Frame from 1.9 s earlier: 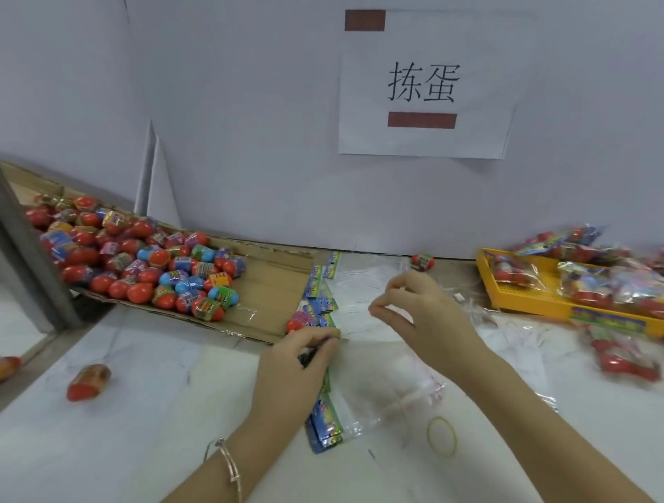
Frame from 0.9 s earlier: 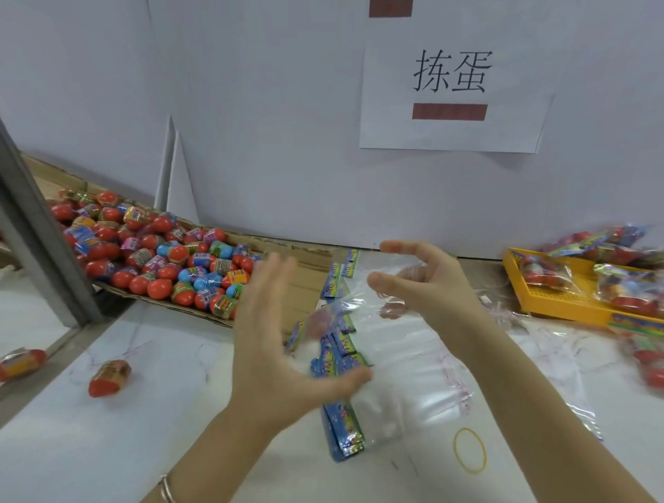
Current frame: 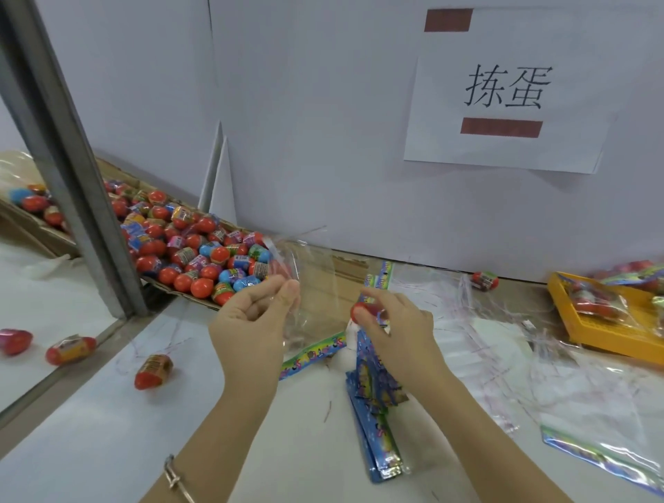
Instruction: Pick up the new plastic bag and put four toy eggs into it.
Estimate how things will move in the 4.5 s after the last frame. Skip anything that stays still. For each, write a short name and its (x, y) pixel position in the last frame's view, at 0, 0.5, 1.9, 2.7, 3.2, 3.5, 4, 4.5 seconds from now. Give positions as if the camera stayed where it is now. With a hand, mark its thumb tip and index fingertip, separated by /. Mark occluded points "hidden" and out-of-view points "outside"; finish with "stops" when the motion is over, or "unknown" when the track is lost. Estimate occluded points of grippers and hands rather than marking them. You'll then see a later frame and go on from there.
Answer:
clear plastic bag with colorful header: (303, 306) (337, 284) (367, 342) (375, 371) (362, 349) (347, 332) (325, 302) (307, 299)
red toy egg with pink label: (365, 311) (407, 293) (411, 271) (415, 260) (396, 271) (411, 258) (416, 257) (377, 293)
left hand: (292, 282)/(281, 273) (324, 299)/(312, 302) (388, 346)/(381, 342) (376, 315)/(357, 297) (344, 285)/(364, 292) (356, 313)/(358, 303) (341, 314)/(334, 310) (341, 315)/(337, 305)
right hand: (357, 303)/(352, 294) (402, 265)/(380, 282) (396, 258)/(404, 264) (427, 237)/(392, 261) (402, 253)/(378, 259) (426, 251)/(402, 226) (432, 224)/(413, 251) (373, 280)/(383, 277)

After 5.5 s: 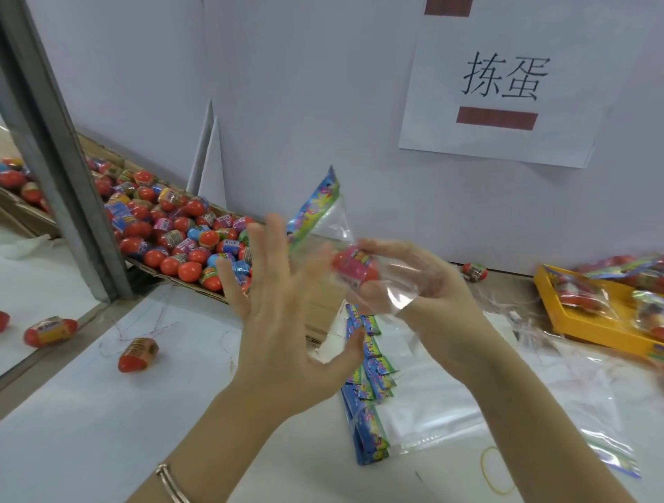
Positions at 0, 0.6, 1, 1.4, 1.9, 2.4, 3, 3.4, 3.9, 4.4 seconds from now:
clear plastic bag with colorful header: (348, 244) (322, 278) (292, 268) (285, 273) (278, 278) (274, 274) (283, 279) (299, 277) (304, 272) (266, 267)
red toy egg with pink label: (355, 267) (324, 293) (267, 271) (258, 280) (249, 290) (270, 297) (283, 307) (297, 305) (299, 305) (250, 287)
red toy egg with brown label: (254, 296) (254, 296) (287, 279) (321, 261) (368, 236) (307, 287) (308, 290) (325, 284) (320, 274) (276, 264)
left hand: (356, 311)/(332, 240) (320, 274)/(337, 268) (281, 260)/(290, 250) unknown
right hand: (353, 292)/(356, 247) (328, 303)/(334, 295) (358, 272)/(356, 260) unknown

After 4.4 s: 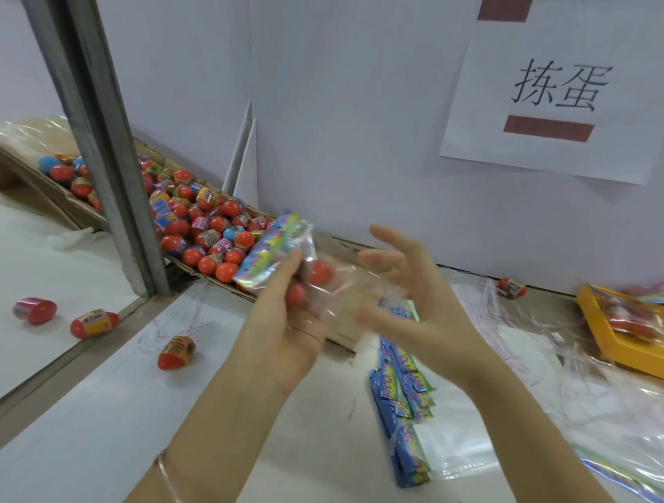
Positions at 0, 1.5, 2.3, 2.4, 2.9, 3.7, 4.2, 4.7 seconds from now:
clear plastic bag with colorful header: (311, 275) (303, 279) (282, 270) (270, 270) (280, 274) (270, 264) (300, 274) (302, 280)
red toy egg with pink label: (295, 295) (288, 293) (256, 280) (253, 279) (254, 282) (243, 277) (272, 285) (282, 288)
red toy egg with brown label: (316, 271) (310, 271) (293, 264) (271, 257) (282, 266) (266, 256) (302, 271) (310, 266)
blue toy egg with green label: hidden (331, 296) (294, 295) (273, 293) (284, 297) (268, 286) (309, 301) (317, 311)
red toy egg with orange label: hidden hidden hidden hidden hidden (365, 256) (345, 278) (324, 288)
left hand: (310, 250)/(330, 252) (300, 259)/(321, 264) (298, 257)/(303, 259) (273, 244)/(286, 246) (241, 247)/(283, 242) (261, 248)/(273, 238) (316, 267)/(323, 261) (323, 272)/(333, 265)
right hand: (347, 312)/(362, 232) (330, 315)/(339, 285) (337, 304)/(322, 302) (335, 294)/(318, 290) (300, 292)/(300, 289) (344, 260)/(352, 244) (338, 288)/(353, 274) (334, 295)/(334, 288)

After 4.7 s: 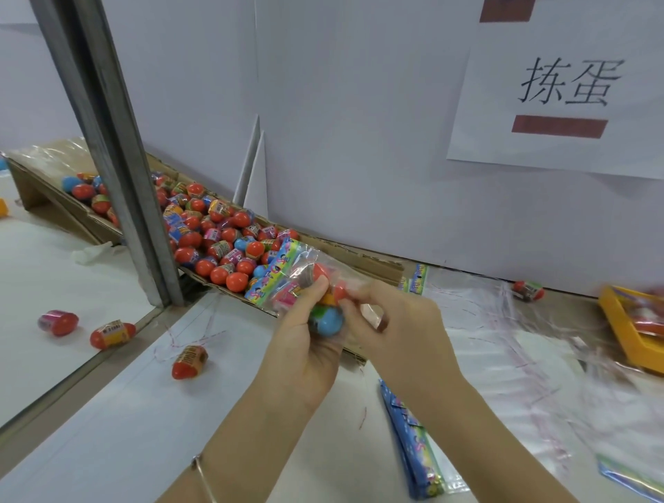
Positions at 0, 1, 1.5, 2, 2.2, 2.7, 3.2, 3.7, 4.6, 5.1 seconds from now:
clear plastic bag with colorful header: (309, 288) (400, 331) (402, 358) (398, 392) (421, 330) (438, 336) (398, 382) (398, 369) (396, 377) (400, 382)
red toy egg with pink label: (289, 297) (370, 327) (368, 374) (376, 394) (393, 342) (398, 378) (403, 412) (389, 403) (389, 405) (396, 411)
red toy egg with brown label: (317, 275) (393, 357) (399, 393) (382, 432) (395, 352) hidden hidden hidden hidden hidden
blue toy egg with green label: (325, 319) (402, 315) (396, 342) (417, 364) (466, 331) (452, 345) (423, 371) (419, 355) stops
red toy egg with orange label: (332, 296) (420, 348) (426, 368) (426, 410) (431, 346) (406, 357) (384, 367) (393, 367) (393, 368) (400, 373)
left hand: (330, 280)/(339, 273) (341, 267)/(338, 246) (396, 310)/(400, 302) (402, 301)/(425, 293) (335, 256)/(388, 264) (434, 330)/(415, 290) (387, 300)/(393, 295) (394, 304)/(403, 281) (392, 300)/(398, 285) (397, 315)/(403, 285)
right hand: (341, 302)/(342, 296) (410, 285)/(414, 290) (435, 299)/(409, 278) (409, 318)/(424, 314) (452, 270)/(454, 270) (431, 272)/(425, 270) (394, 291)/(393, 290) (402, 278)/(402, 284) (397, 287)/(389, 284) (407, 277)/(413, 297)

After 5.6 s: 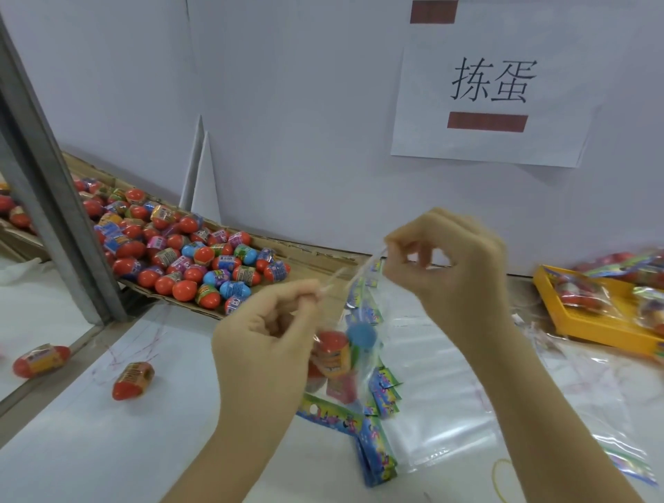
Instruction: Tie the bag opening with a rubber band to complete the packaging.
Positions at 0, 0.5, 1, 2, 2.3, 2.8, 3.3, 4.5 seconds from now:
clear plastic bag with colorful header: (334, 358) (275, 334) (269, 328) (452, 259) (450, 256) (442, 256) (460, 251) (447, 259)
red toy egg with pink label: (341, 386) (287, 357) (279, 349) (469, 295) (470, 285) (449, 287) (469, 276) (466, 288)
red toy egg with brown label: (312, 378) (255, 355) (248, 347) (430, 290) (421, 287) (416, 286) (430, 268) (429, 286)
blue toy egg with green label: (361, 340) (297, 318) (288, 311) (480, 250) (476, 234) (469, 232) (494, 217) (466, 240)
red toy egg with orange label: (331, 353) (272, 325) (263, 316) (448, 243) (440, 238) (430, 232) (456, 224) (429, 241)
thin clear adhesive backing strip: (365, 270) (404, 274) (458, 291) hidden hidden hidden hidden hidden
left hand: (309, 293)/(326, 282) (243, 276)/(248, 264) (232, 270)/(234, 257) (475, 283)/(467, 259) (474, 274)/(471, 254) (469, 242)/(447, 240) (441, 253)/(451, 250) (454, 235)/(456, 233)
right hand: (392, 250)/(394, 254) (413, 268)/(413, 274) (484, 317)/(472, 320) (498, 229)/(469, 204) (475, 248)/(449, 226) (469, 266)/(446, 229) (487, 252)/(465, 223) (498, 226)/(478, 220)

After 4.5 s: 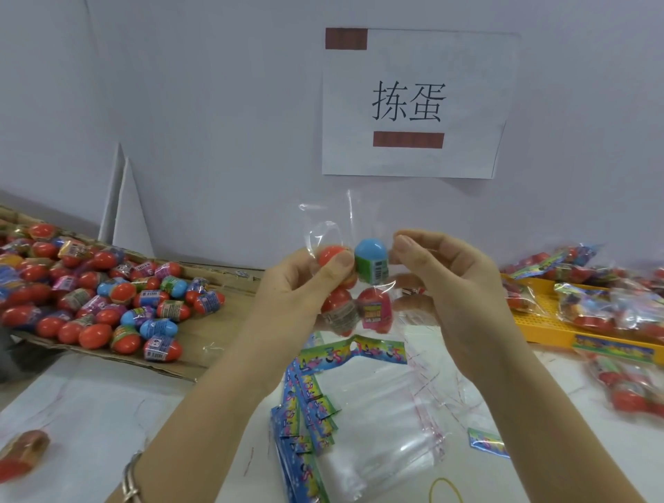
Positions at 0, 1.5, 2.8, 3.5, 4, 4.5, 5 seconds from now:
clear plastic bag with colorful header: (355, 282) (371, 285) (374, 296) (384, 293) (388, 302) (394, 314) (397, 321)
red toy egg with pink label: (375, 310) (390, 317) (393, 321) (405, 317) (411, 316) (420, 323) (415, 328)
red toy egg with brown label: (339, 312) (349, 315) (347, 321) (357, 316) (360, 317) (368, 325) (365, 331)
blue toy egg with green label: (371, 261) (386, 268) (390, 272) (399, 268) (404, 267) (410, 270) (411, 273)
red toy egg with orange label: (336, 265) (348, 270) (351, 276) (361, 272) (361, 272) (368, 278) (376, 292)
left hand: (354, 259)/(363, 254) (315, 245)/(326, 253) (339, 254)/(354, 244) (357, 261)/(358, 236) (342, 259)/(359, 229) (336, 259)/(336, 264) (380, 279)/(345, 277)
right hand: (397, 246)/(386, 239) (416, 240)/(400, 244) (416, 251)/(392, 249) (420, 248)/(410, 234) (431, 253)/(416, 224) (461, 256)/(451, 252) (459, 266)/(463, 266)

